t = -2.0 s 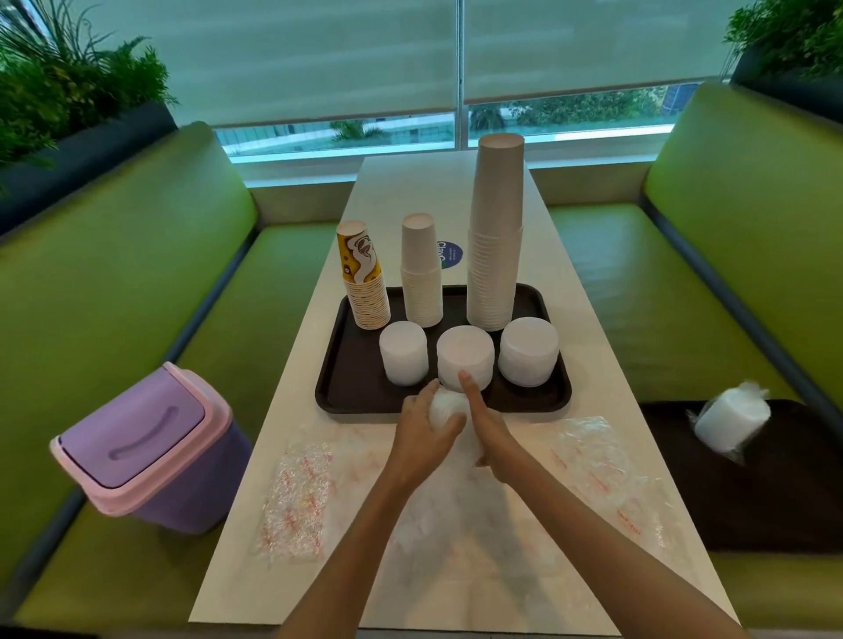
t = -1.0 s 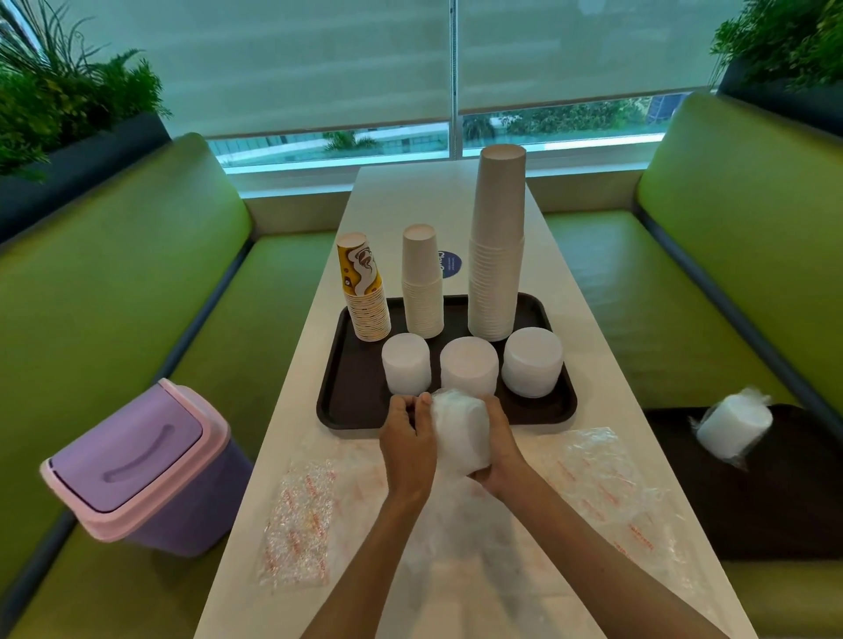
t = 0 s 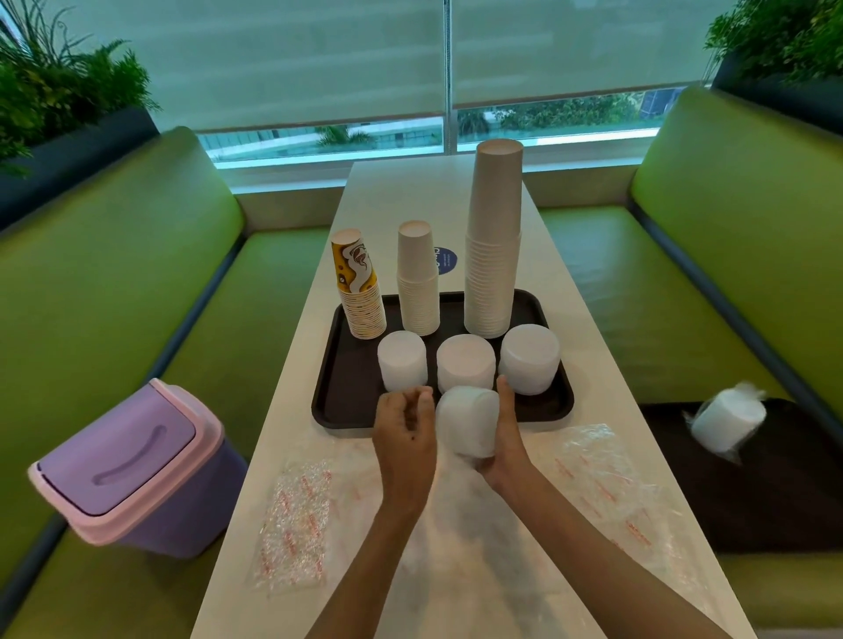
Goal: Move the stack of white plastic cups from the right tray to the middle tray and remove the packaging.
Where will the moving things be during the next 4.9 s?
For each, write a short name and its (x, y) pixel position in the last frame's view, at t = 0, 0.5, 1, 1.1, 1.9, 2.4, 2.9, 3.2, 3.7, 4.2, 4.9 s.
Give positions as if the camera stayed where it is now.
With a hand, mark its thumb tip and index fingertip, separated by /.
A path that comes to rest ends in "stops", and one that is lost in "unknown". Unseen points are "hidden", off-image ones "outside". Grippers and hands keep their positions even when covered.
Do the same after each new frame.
stack of white plastic cups: (468, 422) (474, 416) (475, 418) (477, 418) (470, 405) (478, 406) (478, 409) (477, 409) (472, 410) (474, 411) (462, 412)
small bunch of white plastic cups: hidden hidden (470, 421) (471, 422) (388, 343) (400, 344) (408, 341) (410, 343) (410, 345) (404, 341) (404, 341)
left hand: (425, 392)/(430, 392) (466, 419)/(454, 391) (467, 419)/(459, 397) (466, 417)/(456, 396) (371, 338)/(361, 336) (385, 336)/(378, 336) (426, 353)/(397, 315) (426, 359)/(402, 318) (423, 365)/(402, 321) (423, 340)/(390, 296) (447, 406)/(439, 379)
right hand: (494, 369)/(473, 401) (494, 392)/(476, 394) (492, 390)/(476, 395) (492, 388)/(475, 394) (497, 373)/(489, 390) (508, 376)/(501, 396) (509, 379)/(501, 401) (506, 380)/(499, 401) (500, 380)/(494, 397) (494, 381)/(481, 394) (479, 389)/(462, 392)

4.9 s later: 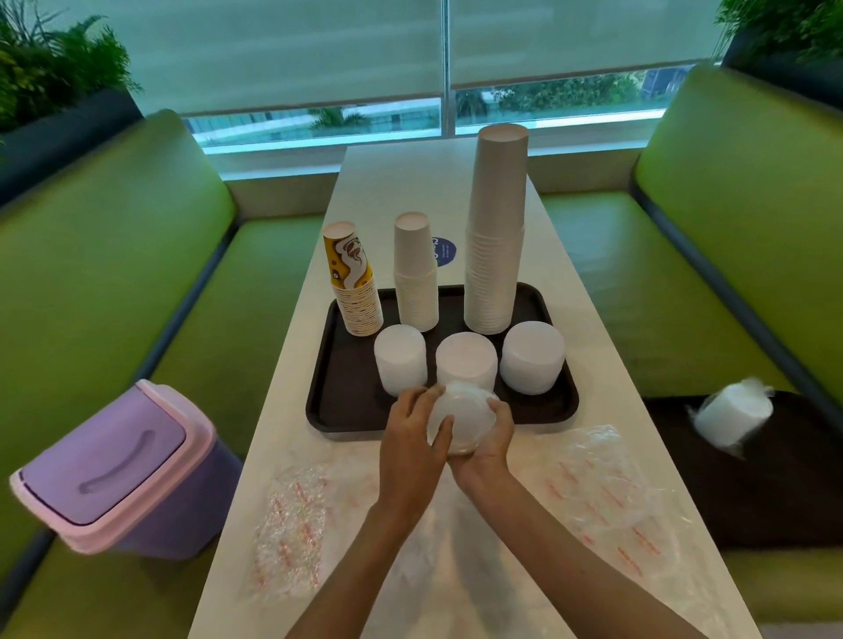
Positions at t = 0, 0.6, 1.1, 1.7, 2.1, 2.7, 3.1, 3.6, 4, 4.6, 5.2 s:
stack of white plastic cups: (464, 418) (467, 419) (471, 416) (481, 412) (486, 412) (471, 412) (465, 420) (467, 418) (470, 418) (473, 414) (482, 408)
small bunch of white plastic cups: hidden (459, 418) (395, 332) (400, 337) (403, 339) (400, 339) (400, 339) (400, 339) (400, 339) (400, 339) hidden
small bunch of white plastic cups: hidden hidden hidden hidden hidden hidden hidden hidden (464, 424) (468, 416) (393, 327)
left hand: (448, 413)/(440, 384) (446, 403)/(439, 386) (379, 330)/(364, 321) (408, 329)/(372, 310) (423, 352)/(402, 314) (466, 400)/(451, 379) (449, 418)/(441, 393) (454, 422)/(438, 391) (459, 422)/(448, 399) (458, 407)/(448, 388) (379, 321)/(367, 314)
right hand: (482, 393)/(463, 395) (483, 392)/(460, 400) (494, 392)/(476, 399) (503, 381)/(484, 393) (507, 380)/(489, 396) (488, 388)/(463, 399) (481, 392)/(456, 400) (483, 393)/(466, 396) (484, 393)/(467, 398) (488, 389)/(467, 398) (506, 387)/(481, 388)

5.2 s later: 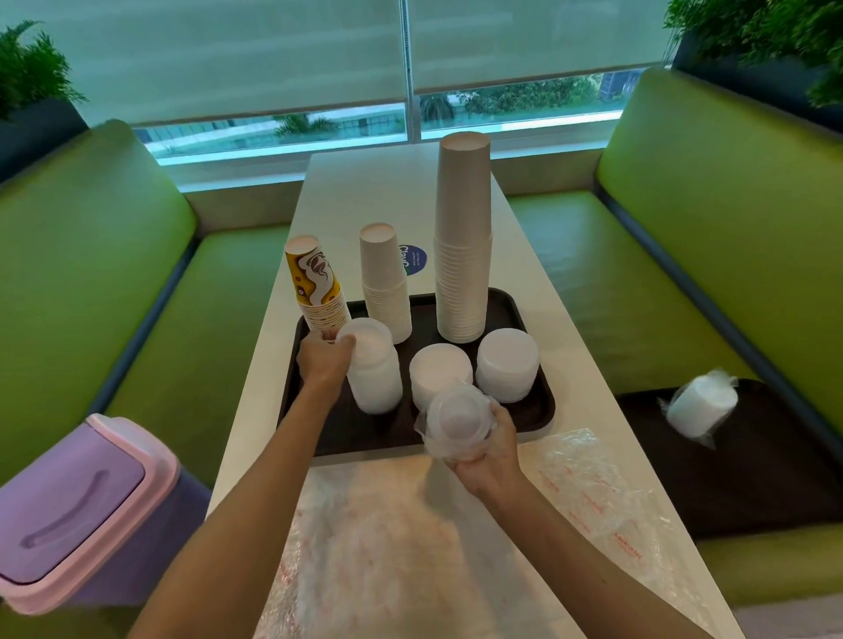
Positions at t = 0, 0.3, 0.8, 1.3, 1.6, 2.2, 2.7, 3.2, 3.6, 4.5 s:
stack of white plastic cups: (460, 420) (466, 421) (465, 423) (457, 425) (445, 423) (416, 438) (379, 387) (366, 343) stops
clear plastic sleeve: (454, 426) (462, 426) (461, 427) (453, 429) (442, 427) (418, 441) (434, 427) (442, 419) stops
left hand: (349, 338)/(336, 330) (351, 341)/(341, 338) (401, 368)/(370, 318) (397, 371)/(368, 318) (407, 383)/(403, 369) (409, 428)/(393, 411) (360, 380)/(346, 370) (349, 336)/(332, 330) (388, 337)/(354, 308) (396, 335)/(360, 299)
right hand: (483, 398)/(458, 400) (489, 396)/(467, 399) (487, 397)/(466, 400) (472, 397)/(454, 401) (463, 393)/(441, 404) (433, 402)/(413, 423) (440, 401)/(437, 403) (473, 386)/(447, 387) (469, 389)/(446, 392) (480, 389)/(452, 390)

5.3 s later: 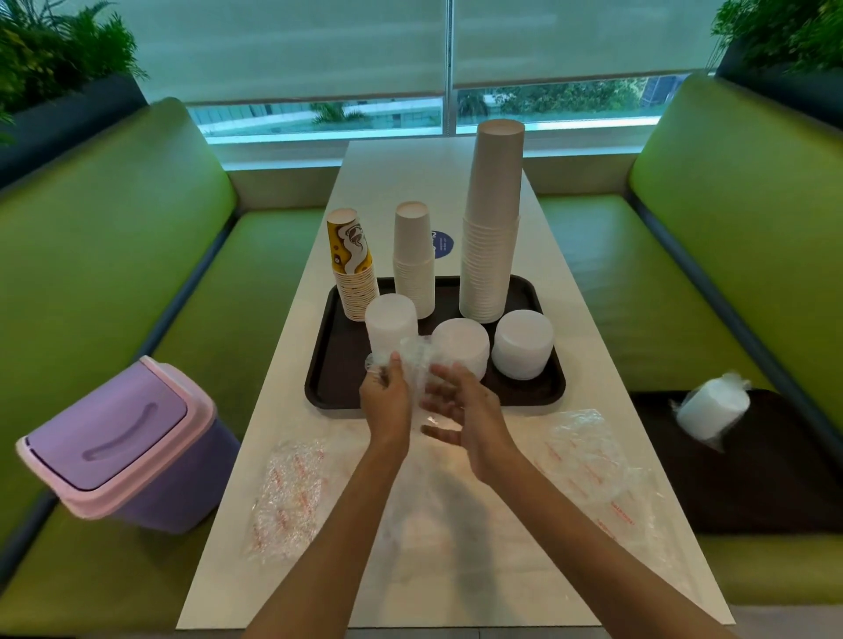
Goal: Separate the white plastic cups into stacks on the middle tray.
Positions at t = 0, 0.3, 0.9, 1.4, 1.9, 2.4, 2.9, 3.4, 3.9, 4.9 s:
clear plastic sleeve: (414, 370) (402, 377) (407, 382) (445, 383) (457, 380) (457, 367) (451, 376) (452, 391) (440, 388) (442, 392)
left hand: (394, 353)/(408, 361) (377, 356)/(392, 363) (344, 362)/(355, 371) (353, 433)/(338, 418) (441, 356)/(431, 354) (388, 317)/(393, 324) (385, 332)/(386, 339) (419, 334)/(398, 313) (374, 326)/(380, 337) (346, 359)/(352, 371)
right hand: (449, 365)/(428, 370) (418, 387)/(441, 369) (472, 361)/(471, 362) (522, 331)/(518, 334) (503, 325)/(494, 328) (507, 340)/(507, 347) (510, 348)/(499, 354) (471, 351)/(464, 353) (508, 369)/(483, 380) (526, 379)/(527, 361)

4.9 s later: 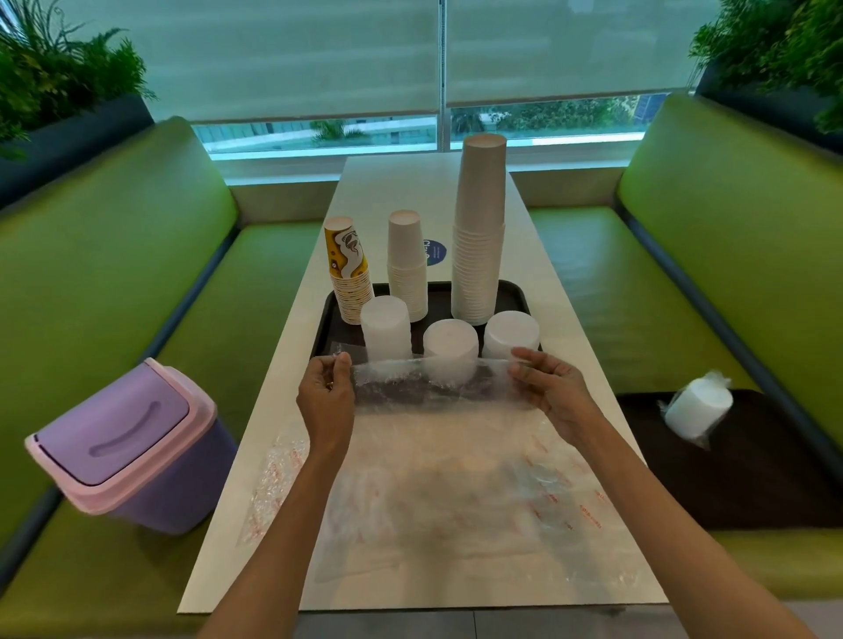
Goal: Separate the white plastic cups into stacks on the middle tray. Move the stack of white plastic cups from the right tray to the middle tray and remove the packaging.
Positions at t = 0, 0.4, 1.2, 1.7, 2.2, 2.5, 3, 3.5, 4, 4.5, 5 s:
clear plastic sleeve: (432, 382) (431, 383) (440, 431) (434, 444) (428, 470) (425, 472) (433, 460) (418, 471) (401, 470) (414, 469) (432, 464)
left hand: (343, 352)/(348, 364) (344, 362)/(356, 371) (353, 417)/(365, 434) (340, 442)/(342, 451) (339, 447)/(352, 465) (342, 466)/(355, 475) (339, 441)/(345, 445) (344, 464)/(329, 438) (389, 467)/(383, 435) (395, 469)/(384, 433) (473, 430)/(472, 405)
right hand: (511, 371)/(512, 354) (511, 368)/(507, 373) (515, 423)/(513, 430) (520, 420)/(526, 436) (508, 444)/(502, 466) (509, 437)/(503, 468) (525, 437)/(521, 467) (501, 442)/(499, 431) (399, 464)/(404, 433) (441, 467)/(455, 426) (537, 401)/(533, 399)

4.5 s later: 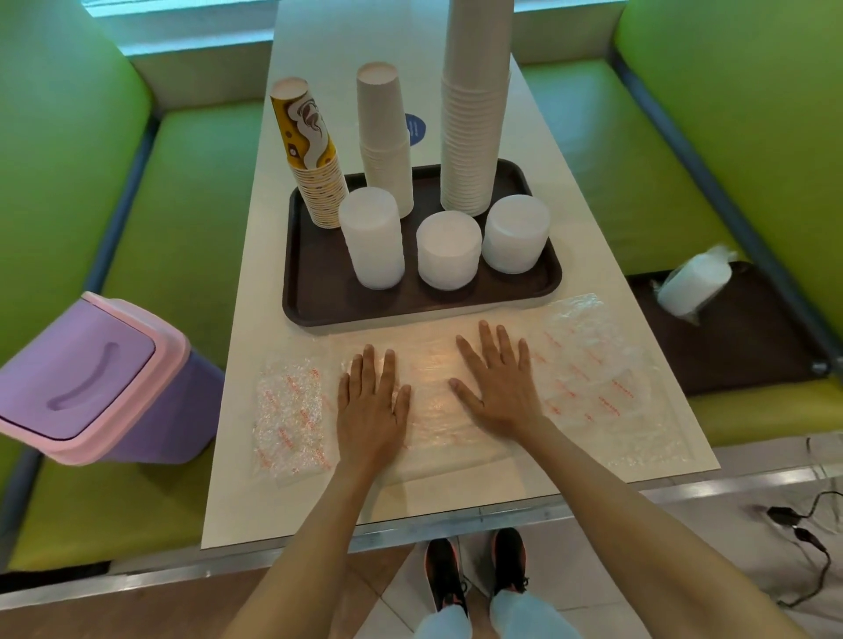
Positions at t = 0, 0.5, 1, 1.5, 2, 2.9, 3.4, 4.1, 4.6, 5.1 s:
clear plastic sleeve: (432, 389) (444, 374) stops
wrapped stack of white plastic cups: (693, 283) (693, 283) (693, 283) (709, 274) (729, 270) (519, 249) (411, 296) (368, 311) (367, 315) (366, 322)
left hand: (405, 385)/(384, 348) (486, 336)/(482, 309) (741, 243)/(725, 235) (735, 276)/(691, 242) (737, 247)/(741, 242) (594, 177)/(534, 179) (432, 253)/(398, 272) (368, 301)/(355, 299) (362, 327)/(357, 263) (305, 276)/(335, 281)
right hand: (454, 378)/(461, 332) (555, 297)/(547, 296) (781, 262)/(789, 258) (702, 290)/(743, 258) (708, 274)/(733, 251) (494, 239)/(541, 170) (389, 332)/(411, 247) (329, 339)/(373, 274) (323, 335)/(373, 284) (329, 352)/(382, 289)

